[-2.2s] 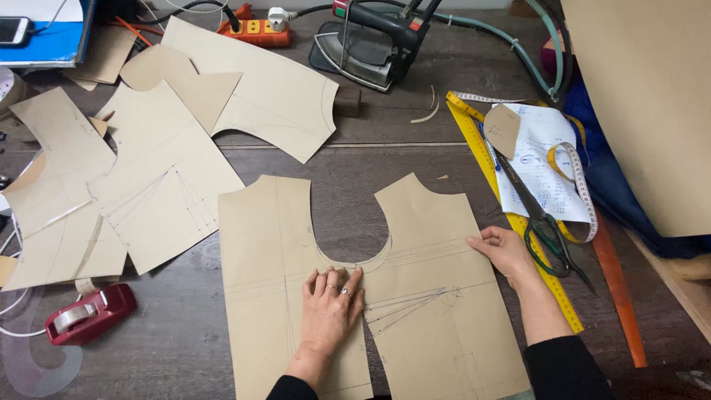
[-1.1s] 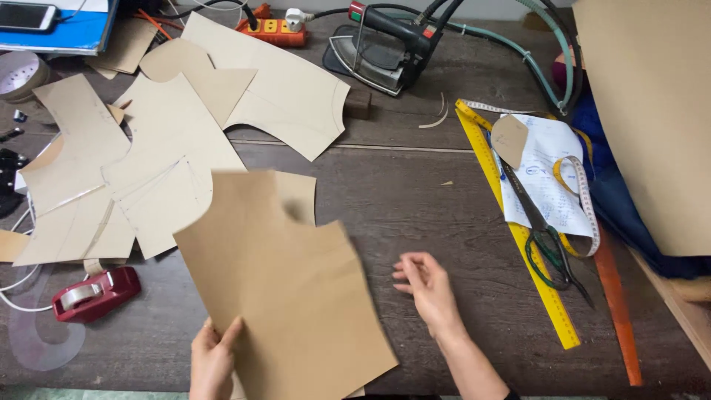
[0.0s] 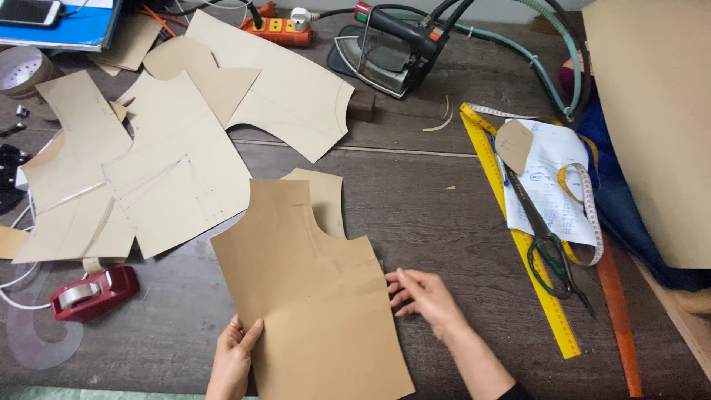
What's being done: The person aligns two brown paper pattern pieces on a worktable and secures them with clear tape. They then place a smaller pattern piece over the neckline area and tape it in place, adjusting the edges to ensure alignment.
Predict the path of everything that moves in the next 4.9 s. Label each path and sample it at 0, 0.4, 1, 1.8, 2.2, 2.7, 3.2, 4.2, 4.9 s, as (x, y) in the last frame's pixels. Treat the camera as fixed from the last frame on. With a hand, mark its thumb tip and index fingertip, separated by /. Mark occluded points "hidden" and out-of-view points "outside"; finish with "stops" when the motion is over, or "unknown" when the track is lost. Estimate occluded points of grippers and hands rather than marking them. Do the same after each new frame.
brown paper bodice pattern with taped armhole: (311, 300) (310, 304) (304, 305) (295, 295) (276, 287) (283, 283) (282, 280) (277, 268) (277, 267)
brown paper back bodice pattern: (324, 200) (327, 205) (346, 223) (421, 271) (419, 277) (422, 274) (427, 249) (423, 251) (425, 255)
left hand: (259, 323)/(261, 309) (255, 328)/(256, 312) (248, 326)/(249, 313) (243, 308)/(247, 297) (223, 279)/(230, 268) (344, 282)/(352, 255) (365, 283)/(358, 253) (360, 272)/(359, 247) (359, 270)/(362, 247)
right hand: (398, 273)/(385, 280) (383, 282)/(390, 274) (386, 282)/(386, 274) (359, 272)/(384, 241) (448, 271)/(484, 249) (455, 272)/(491, 250) (474, 230)/(479, 235) stops

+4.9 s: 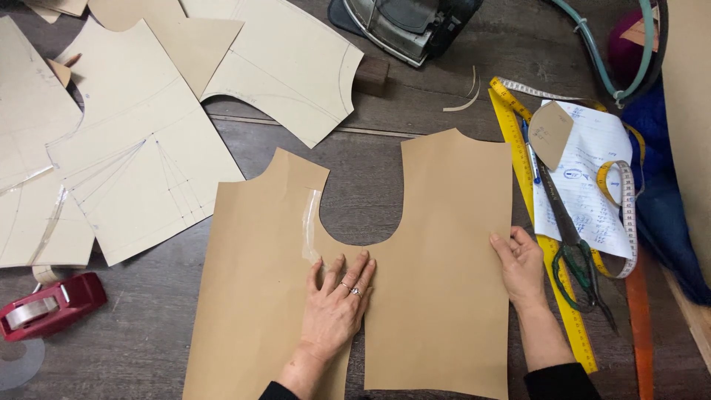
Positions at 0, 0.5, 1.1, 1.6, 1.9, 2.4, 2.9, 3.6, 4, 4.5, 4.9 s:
right hand: (494, 236)/(497, 236) (493, 236)/(495, 236) (452, 204)/(454, 183) (405, 193)/(399, 166) (404, 192)/(404, 163) (405, 191)/(404, 166) (386, 231)/(386, 209) (376, 259)/(370, 248) stops

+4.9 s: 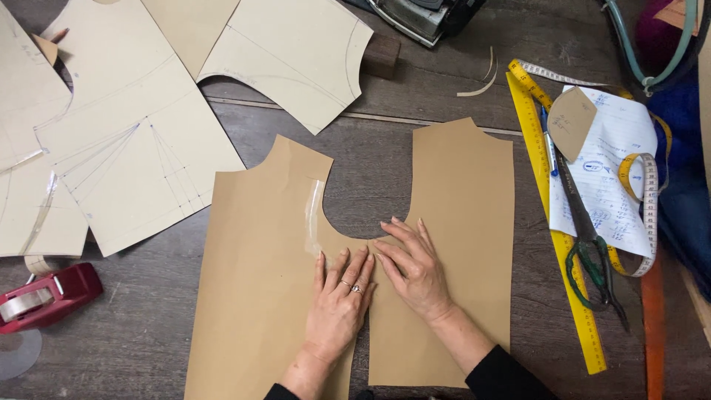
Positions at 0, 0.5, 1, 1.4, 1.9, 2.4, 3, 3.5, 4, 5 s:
right hand: (381, 252)/(377, 246) (382, 254)/(375, 246) (382, 258)/(373, 249) (385, 261)/(373, 255) (403, 219)/(399, 191) (396, 169)/(402, 143) (326, 202)/(322, 179) (426, 198)/(429, 175) stops

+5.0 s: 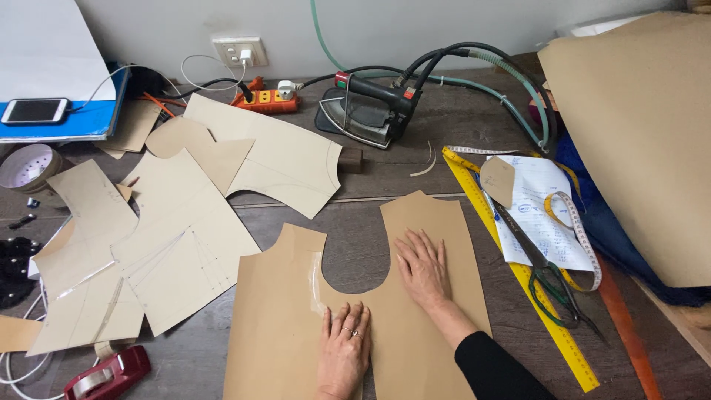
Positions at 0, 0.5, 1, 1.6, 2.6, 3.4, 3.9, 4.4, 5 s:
brown paper back bodice pattern: (433, 309) (433, 309) (433, 309) (433, 309) (433, 309) (433, 309) (434, 302) (430, 294) (429, 295)
left hand: (367, 331)/(367, 308) (366, 332)/(366, 308) (366, 330)/(367, 308) (368, 330)/(367, 308) (366, 329)/(365, 308) (365, 330)/(365, 307) (366, 333)/(365, 308) (339, 321)/(340, 301) (246, 325)/(237, 340)
right hand: (400, 258)/(395, 241) (399, 258)/(395, 242) (400, 259)/(395, 242) (401, 259)/(395, 242) (398, 258)/(393, 242) (423, 242)/(432, 224) (458, 225)/(473, 211) (464, 220)/(465, 216) (359, 306)/(368, 279)

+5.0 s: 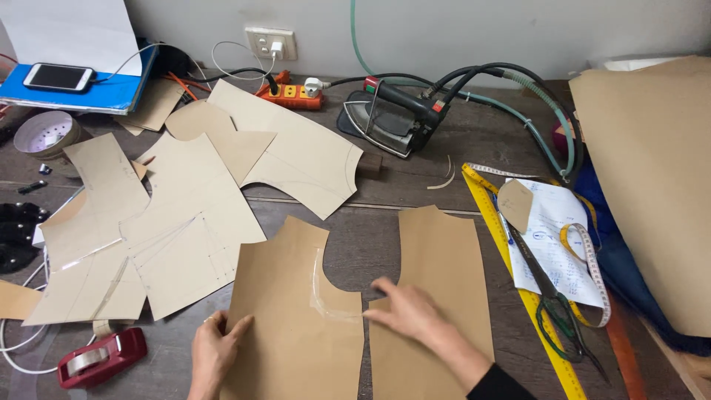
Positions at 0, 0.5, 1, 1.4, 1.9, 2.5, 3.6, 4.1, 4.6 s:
brown paper bodice pattern with taped armhole: (292, 324) (208, 293) (294, 309) (343, 339) (343, 320) (345, 318) (345, 309) stops
brown paper back bodice pattern: (435, 311) (388, 278) (385, 281) (370, 224) (365, 202) (365, 202) (365, 202) (370, 212) (372, 216)
left hand: (247, 320)/(237, 333) (133, 322)/(119, 317) (231, 316)/(224, 303) (299, 327)/(296, 328) (306, 311)/(302, 314) (306, 305)/(304, 302) (326, 236)/(327, 224) (360, 207)/(364, 201) (370, 224)/(374, 210)
right hand: (364, 314)/(375, 287) (400, 271)/(402, 264) (414, 288)/(413, 280) (428, 313)/(425, 313) (383, 315)/(394, 291) (383, 312)/(398, 289) (379, 299)/(396, 281) stops

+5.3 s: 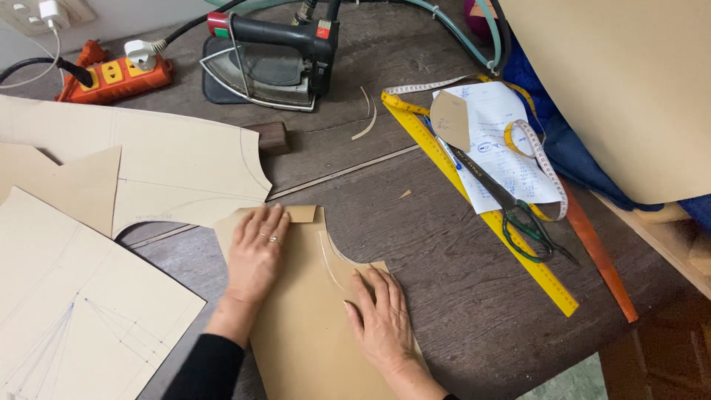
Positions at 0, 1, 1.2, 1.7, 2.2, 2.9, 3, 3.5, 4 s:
brown paper bodice pattern with taped armhole: (314, 320) (318, 322) (318, 323) (324, 324) (322, 324) (331, 318) stops
brown paper back bodice pattern: (298, 213) (270, 201) (270, 201) (273, 201) (268, 200) (267, 201) (264, 204) (256, 207) (256, 207)
left hand: (277, 232)/(288, 213) (284, 246)/(257, 243) (284, 246)/(257, 244) (285, 251)/(258, 247) (286, 250)/(259, 248) (272, 244)/(257, 249) (268, 246)/(253, 245) (297, 262)/(286, 233) (301, 254)/(290, 230)
right hand: (345, 303)/(355, 274) (343, 305)/(352, 275) (351, 301)/(354, 278) (380, 279)/(394, 267) (384, 272)/(388, 273) (387, 265)/(390, 265) (386, 265)/(390, 263) (389, 262)/(391, 262) (391, 261)/(392, 258)

